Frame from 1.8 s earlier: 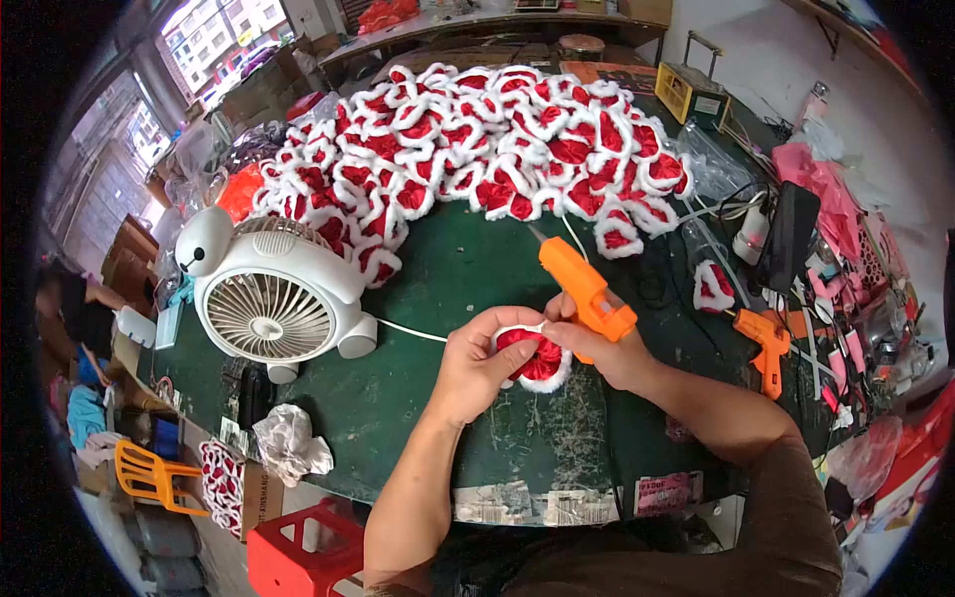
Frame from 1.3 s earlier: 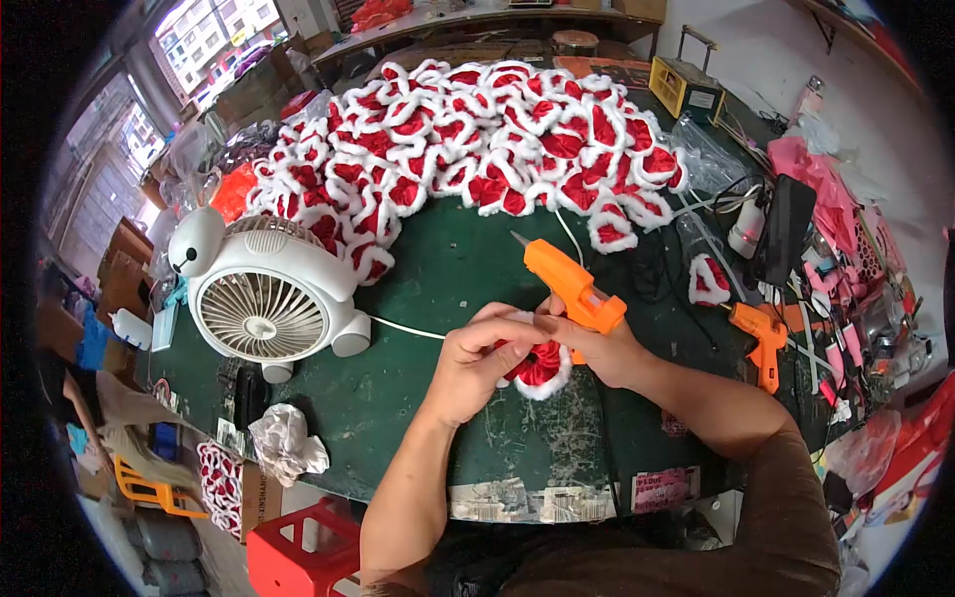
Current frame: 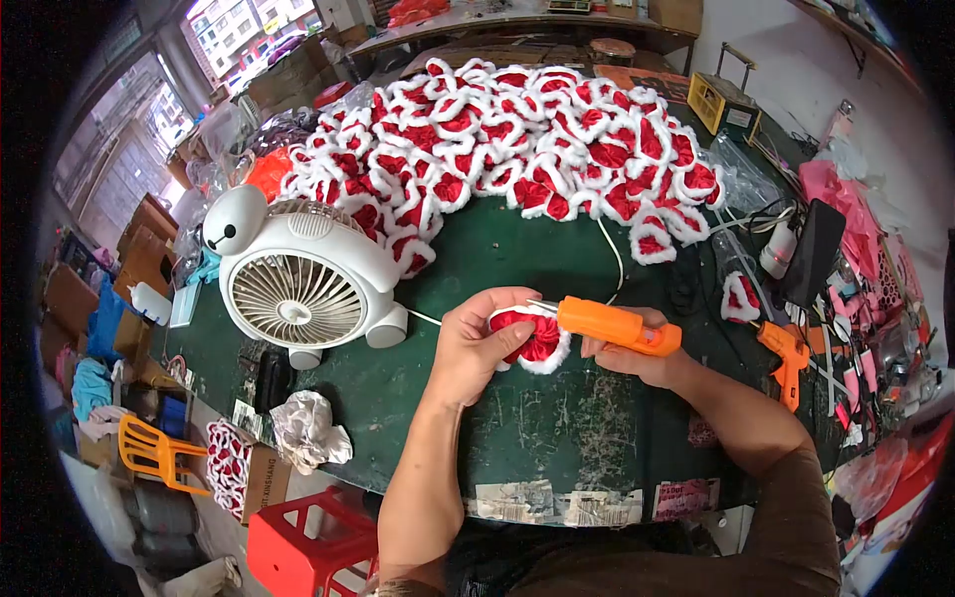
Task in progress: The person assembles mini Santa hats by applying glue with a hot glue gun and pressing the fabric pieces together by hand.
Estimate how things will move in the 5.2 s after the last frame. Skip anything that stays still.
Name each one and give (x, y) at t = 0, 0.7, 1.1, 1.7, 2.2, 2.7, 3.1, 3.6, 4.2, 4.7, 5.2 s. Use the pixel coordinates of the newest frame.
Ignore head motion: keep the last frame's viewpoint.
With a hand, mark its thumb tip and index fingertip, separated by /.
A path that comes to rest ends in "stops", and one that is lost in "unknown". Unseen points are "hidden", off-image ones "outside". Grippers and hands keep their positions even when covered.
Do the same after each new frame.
red fabric piece with white fur trim: (530, 337) (524, 344) (521, 344) (521, 342) (519, 341) (523, 346) (521, 348) (517, 347) (523, 353) (517, 352) (520, 341)
left hand: (530, 326)/(530, 298) (530, 336)/(533, 304) (530, 335)/(533, 304) (524, 335)/(527, 304) (521, 334)/(524, 303) (526, 337)/(531, 303) (528, 341)/(534, 306) (517, 337)/(524, 301) (525, 345)/(534, 309) (517, 345)/(527, 309) (511, 328)/(518, 287)

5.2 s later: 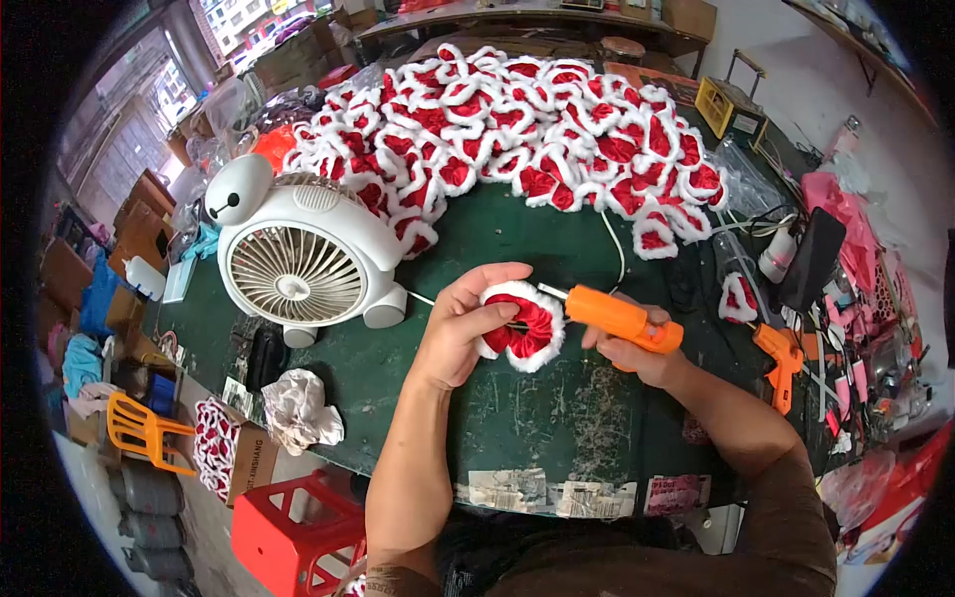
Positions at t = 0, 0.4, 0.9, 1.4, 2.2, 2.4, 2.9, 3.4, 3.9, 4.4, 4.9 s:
orange hot glue gun: (618, 318) (624, 300) (637, 287) (647, 287) (656, 260) (655, 261) (647, 267) (651, 277) (635, 274) (630, 281) (655, 271)
red fabric piece with white fur trim: (522, 325) (566, 341) (568, 343) (578, 364) outside hidden hidden hidden hidden hidden hidden
red fabric piece with white fur trim: hidden hidden hidden hidden hidden hidden hidden hidden (453, 191) (576, 291) (579, 307)
left hand: (514, 311)/(523, 271) (571, 333)/(572, 287) (560, 327)/(545, 260) (558, 361)/(576, 283) outside outside (283, 556)/(272, 550) (496, 282)/(495, 271) (459, 238)/(467, 217) (590, 282)/(576, 272) (563, 332)/(560, 312)
right hand: (597, 355)/(594, 333) (585, 343)/(597, 310) (601, 332)/(622, 316) (615, 338)/(611, 312) (638, 281)/(625, 286) (640, 278)/(626, 283) (628, 292)/(616, 295) (618, 292)/(610, 291) (604, 300)/(619, 291) (592, 320)/(617, 298) (610, 301)/(631, 291)

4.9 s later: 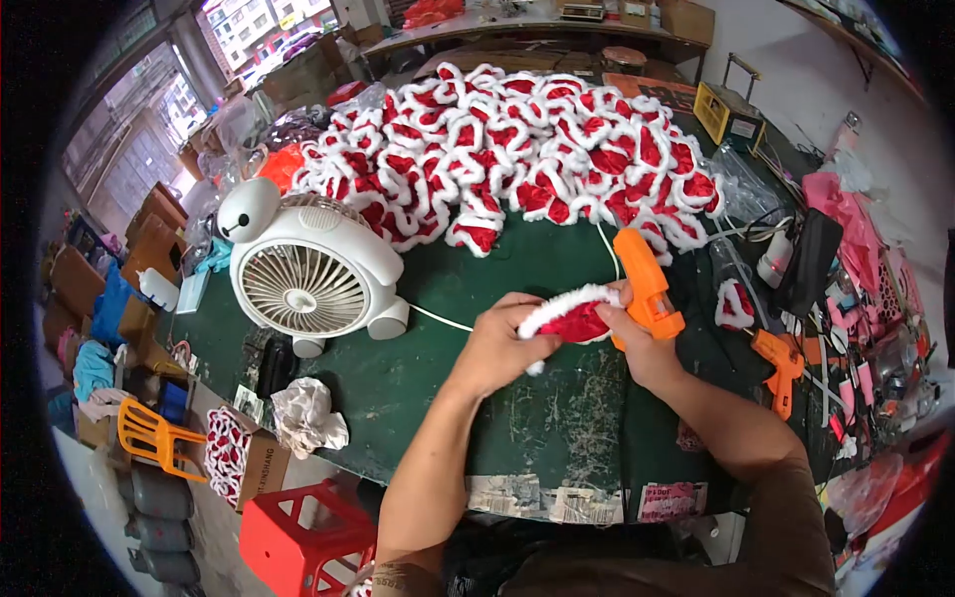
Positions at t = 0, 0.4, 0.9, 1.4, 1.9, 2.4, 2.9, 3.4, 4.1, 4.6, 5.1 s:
orange hot glue gun: (645, 281) (630, 290) (624, 291) (633, 291) (627, 290) (629, 291) (628, 286) (611, 289) (621, 281) stops
red fabric piece with white fur trim: (571, 318) (545, 326) (554, 321) (563, 340) (556, 346) (554, 342) (567, 347) (574, 357) (574, 350) (558, 341) (571, 350)
left hand: (556, 343)/(554, 323) (505, 303)/(529, 290) (543, 298)/(542, 295) (561, 322)/(557, 292) (564, 325)/(553, 293) (556, 324)/(556, 288) (570, 336)/(567, 293) (585, 359)/(572, 280) (582, 355)/(550, 265) (572, 332)/(554, 276) (582, 349)/(565, 277)
right hand: (602, 312)/(622, 301) (592, 332)/(607, 317) (588, 330)/(604, 313) (595, 323)/(611, 312) (590, 330)/(607, 318) (594, 327)/(608, 316) (593, 319)/(609, 312) (577, 337)/(593, 306) (591, 321)/(604, 304) (586, 333)/(602, 308) (591, 324)/(601, 306)

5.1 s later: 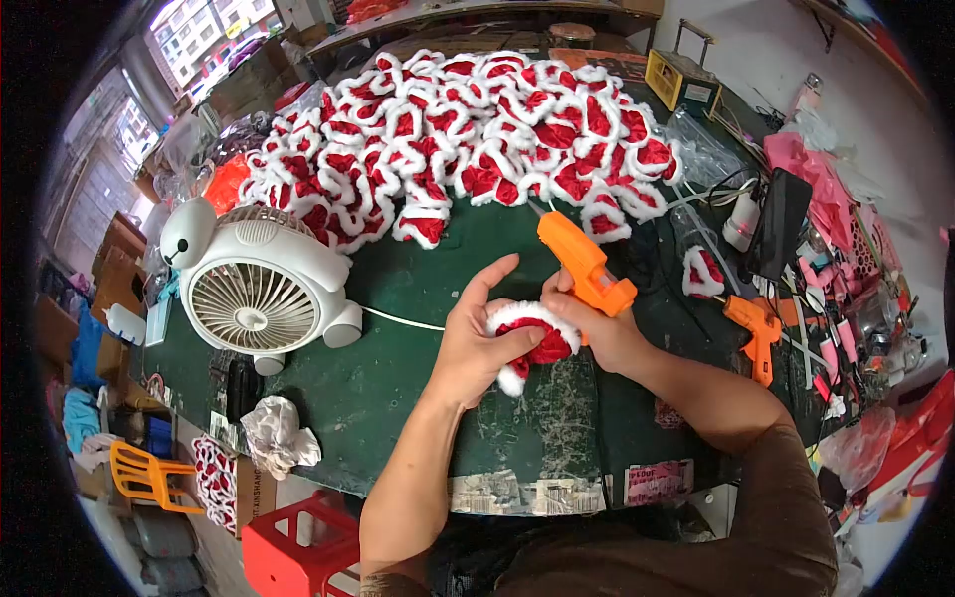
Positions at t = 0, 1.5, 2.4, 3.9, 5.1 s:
orange hot glue gun: (582, 261) (582, 266) (576, 268) (586, 258) (557, 309)
red fabric piece with white fur trim: (531, 340) (525, 335) (529, 343) (515, 334) (475, 327)
left hand: (541, 338)/(517, 263) (513, 313)/(506, 259) (542, 340)/(526, 269) (520, 324)/(522, 299) (480, 316)/(480, 285)
right hand: (549, 310)/(558, 290) (548, 317)/(562, 295) (542, 312)/(560, 305) (558, 287)/(555, 284) (546, 341)/(534, 327)

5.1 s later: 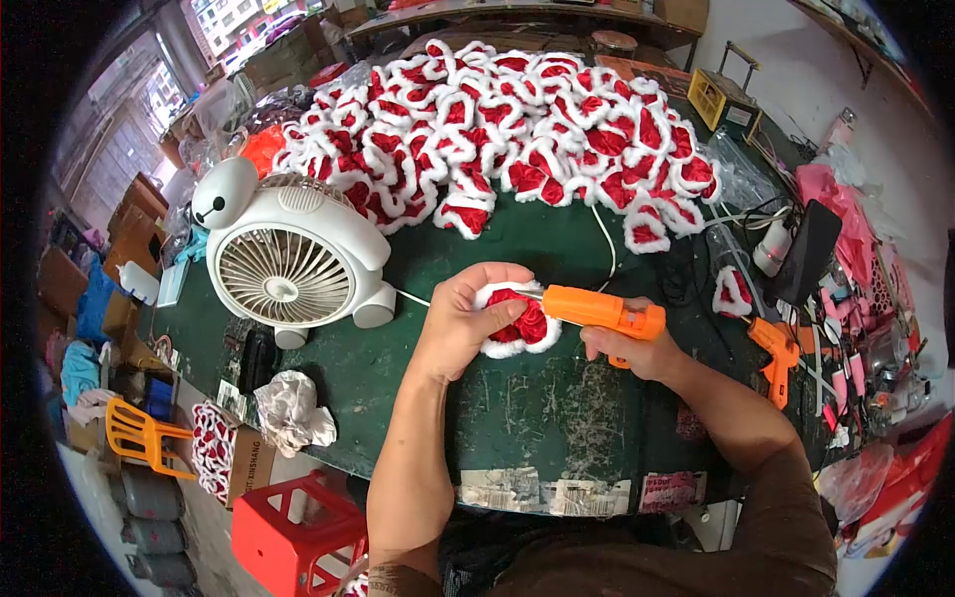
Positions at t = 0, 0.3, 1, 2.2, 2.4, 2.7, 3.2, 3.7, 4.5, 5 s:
orange hot glue gun: (598, 310) (599, 311) (600, 309) (598, 314) (593, 315) (592, 315) (589, 314) (591, 314) (617, 311) (613, 289)
red fabric piece with white fur trim: (516, 319) (517, 319) (511, 315) (515, 319) (516, 320) (516, 320) (514, 319) (511, 318) (517, 316) (560, 333)
left hand: (523, 309)/(525, 278) (523, 307)/(524, 278) (517, 303)/(517, 273) (524, 312)/(523, 278) (527, 312)/(526, 279) (527, 312)/(526, 279) (523, 311)/(523, 279) (519, 310)/(518, 276) (518, 306)/(514, 270) (561, 325)/(559, 285)
right hand: (585, 340)/(573, 325) (587, 338)/(574, 326) (585, 336)/(574, 324) (587, 342)/(574, 328) (582, 342)/(569, 329) (581, 343)/(568, 327) (581, 340)/(568, 327) (581, 340)/(568, 327) (589, 351)/(583, 332) (579, 326)/(591, 298)

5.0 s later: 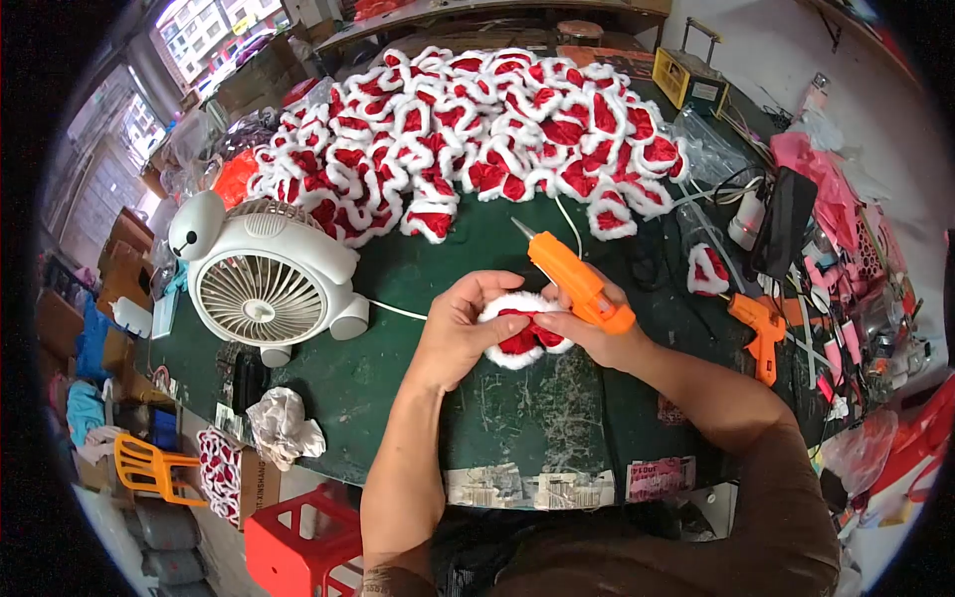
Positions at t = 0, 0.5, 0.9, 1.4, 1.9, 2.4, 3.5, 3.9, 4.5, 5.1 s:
orange hot glue gun: (576, 281) (586, 268) (577, 275) (577, 279) (577, 280) (579, 276) (611, 253) (587, 264) stops
red fabric piece with white fur trim: (428, 221) (428, 221) (428, 221) (428, 221) (428, 221) (428, 221) (428, 221) (428, 221) (455, 231) (525, 296)
left hand: (525, 322)/(520, 282) (492, 313)/(490, 262) (532, 329)/(525, 274) (531, 331)/(524, 271) (535, 317)/(515, 261) (532, 320)/(515, 272) outside (348, 467)/(337, 455) (467, 235)/(446, 225) (503, 270)/(512, 277)
right hand: (544, 321)/(554, 292) (553, 314)/(569, 300) (546, 316)/(563, 300) (546, 321)/(560, 301) (548, 321)/(561, 304) (550, 317)/(557, 303) (586, 273)/(581, 281) (559, 294)/(565, 292) (553, 290)/(565, 279) (553, 303)/(569, 288)

